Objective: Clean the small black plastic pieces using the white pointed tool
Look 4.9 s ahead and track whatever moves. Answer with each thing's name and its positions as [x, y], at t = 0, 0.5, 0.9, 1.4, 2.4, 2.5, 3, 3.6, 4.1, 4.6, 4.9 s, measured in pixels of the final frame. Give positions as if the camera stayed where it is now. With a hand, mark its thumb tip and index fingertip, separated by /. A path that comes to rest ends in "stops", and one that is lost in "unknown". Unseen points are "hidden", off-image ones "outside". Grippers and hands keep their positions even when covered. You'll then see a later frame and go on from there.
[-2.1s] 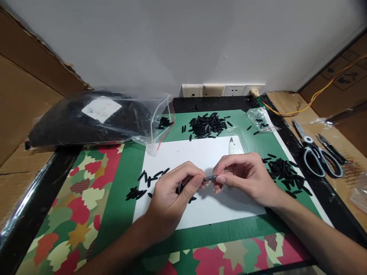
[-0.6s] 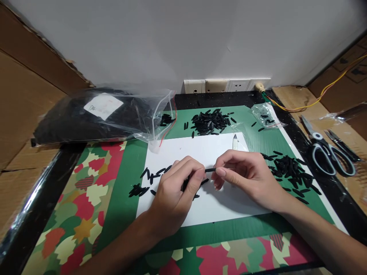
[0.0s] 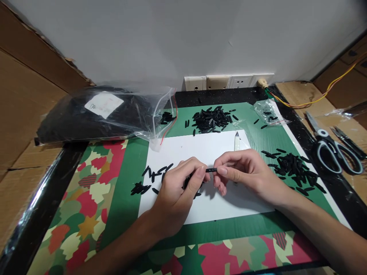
small black plastic piece: hidden hidden hidden hidden hidden hidden hidden [221, 131] [212, 147] [211, 168] [210, 169]
left hand: [203, 167]/[208, 184] [204, 168]/[211, 187] [204, 167]/[210, 187] [201, 165]/[206, 187] [200, 169]/[208, 179] [200, 169]/[209, 179] [198, 168]/[208, 177] [203, 172]/[208, 179] [201, 170]/[207, 171] [206, 171]/[210, 175] [201, 170]/[206, 176]
right hand: [216, 170]/[214, 178] [213, 170]/[211, 179] [213, 169]/[211, 178] [213, 167]/[209, 181] [214, 169]/[213, 175] [214, 169]/[213, 175] [214, 170]/[212, 175] [223, 137]/[218, 139] [214, 146]/[214, 150] [215, 169]/[213, 169] [213, 175]/[212, 171]

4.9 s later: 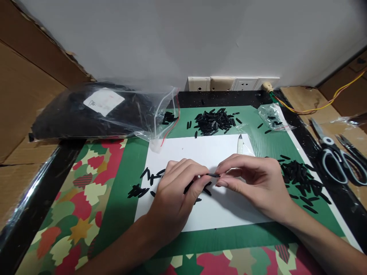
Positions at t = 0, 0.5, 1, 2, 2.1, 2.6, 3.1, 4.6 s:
left hand: [203, 175]/[209, 182] [203, 177]/[211, 184] [203, 179]/[213, 184] [204, 180]/[215, 183] [205, 181]/[216, 182] [206, 180]/[217, 182] [205, 180]/[215, 184] [204, 178]/[213, 186]
right hand: [216, 182]/[216, 177] [218, 179]/[219, 180] [219, 181]/[219, 176] [220, 183]/[222, 178] [220, 184]/[222, 178] [219, 191]/[222, 179] [220, 191]/[221, 179] [231, 169]/[229, 175]

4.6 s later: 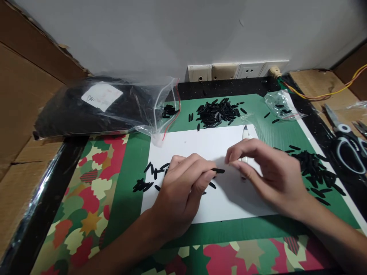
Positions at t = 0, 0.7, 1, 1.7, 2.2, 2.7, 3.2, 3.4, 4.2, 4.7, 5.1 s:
white pointed tool: [245, 136] [248, 164] [286, 112] [289, 166] [291, 183] [290, 172] [296, 191] [296, 196] [288, 194] [288, 201] [276, 217]
small black plastic piece: [217, 170] [218, 168] [221, 172] [222, 170] [210, 170] [194, 159] [211, 162] [219, 166] [218, 167] [215, 166] [212, 161]
left hand: [207, 170]/[217, 178] [209, 170]/[218, 176] [212, 172]/[222, 181] [213, 174]/[223, 178] [204, 168]/[210, 180] [198, 159]/[203, 169] [210, 166]/[222, 152] [216, 169]/[219, 165] [208, 165]/[222, 164] [205, 165]/[220, 162] [208, 163]/[212, 157]
right hand: [235, 161]/[234, 167] [253, 159]/[259, 163] [269, 126]/[273, 125] [237, 181]/[244, 178] [235, 184]/[242, 183] [240, 176]/[247, 174] [244, 175]/[248, 173] [242, 178]/[246, 185] [235, 184]/[237, 181] [234, 183]/[236, 183] [235, 179]/[233, 190]

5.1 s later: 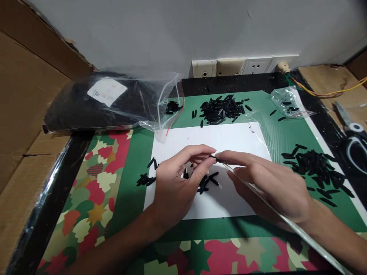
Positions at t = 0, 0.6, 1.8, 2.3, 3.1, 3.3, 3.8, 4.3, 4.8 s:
white pointed tool: [280, 215] [271, 219] [285, 205] [274, 220] [289, 210] [291, 207] [292, 207] [284, 210] [275, 227]
left hand: [210, 159]/[215, 153] [211, 159]/[215, 160] [207, 157]/[212, 160] [209, 156]/[211, 157] [210, 158]/[214, 159] [209, 158]/[213, 158] [208, 157]/[213, 158] [209, 157]/[213, 155] [214, 158]/[210, 154]
right hand: [238, 176]/[235, 187] [238, 171]/[235, 182] [235, 177]/[240, 188] [236, 176]/[235, 190] [236, 172]/[237, 182] [236, 176]/[240, 184] [235, 177]/[244, 186] [234, 174]/[234, 186] [241, 175]/[239, 198]

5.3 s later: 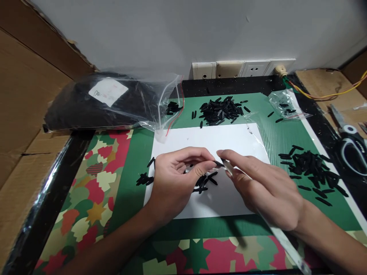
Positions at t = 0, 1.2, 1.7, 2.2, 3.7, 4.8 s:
white pointed tool: [271, 227] [278, 207] [278, 220] [266, 218] [267, 215] [267, 209]
small black plastic piece: [218, 163] [213, 157] [212, 158] [219, 161] [213, 157] [217, 168]
left hand: [213, 160]/[213, 161] [205, 155]/[209, 154] [208, 158]/[209, 154] [216, 161]/[214, 157] [207, 159]/[211, 156] [217, 170]/[219, 170]
right hand: [240, 177]/[236, 195] [231, 175]/[232, 188] [232, 179]/[231, 189] [236, 175]/[235, 188] [231, 174]/[233, 190] [233, 165]/[232, 175]

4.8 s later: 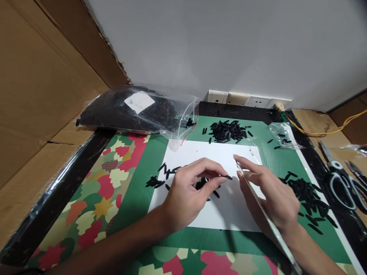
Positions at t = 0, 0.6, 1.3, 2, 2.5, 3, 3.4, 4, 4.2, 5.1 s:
white pointed tool: [267, 218] [291, 208] [289, 214] [272, 239] [294, 213] [301, 200] [294, 199] [299, 198] [296, 195] [295, 196]
small black plastic piece: [227, 177] [224, 170] [225, 170] [222, 168] [228, 173] [229, 172] [227, 173] [231, 174] [230, 174] [232, 178]
left hand: [228, 179]/[229, 178] [223, 171]/[221, 169] [221, 173]/[222, 168] [221, 171]/[223, 169] [223, 174]/[226, 171] [222, 175]/[225, 175] [220, 175]/[226, 181] [224, 178]/[227, 180] [223, 176]/[227, 171] [226, 176]/[231, 181]
right hand: [240, 178]/[239, 185] [242, 184]/[250, 188] [239, 191]/[248, 191] [240, 191]/[238, 207] [244, 178]/[251, 185] [250, 181]/[255, 188] [244, 182]/[250, 190] [247, 180]/[256, 192] [249, 182]/[258, 191] [253, 187]/[260, 193]

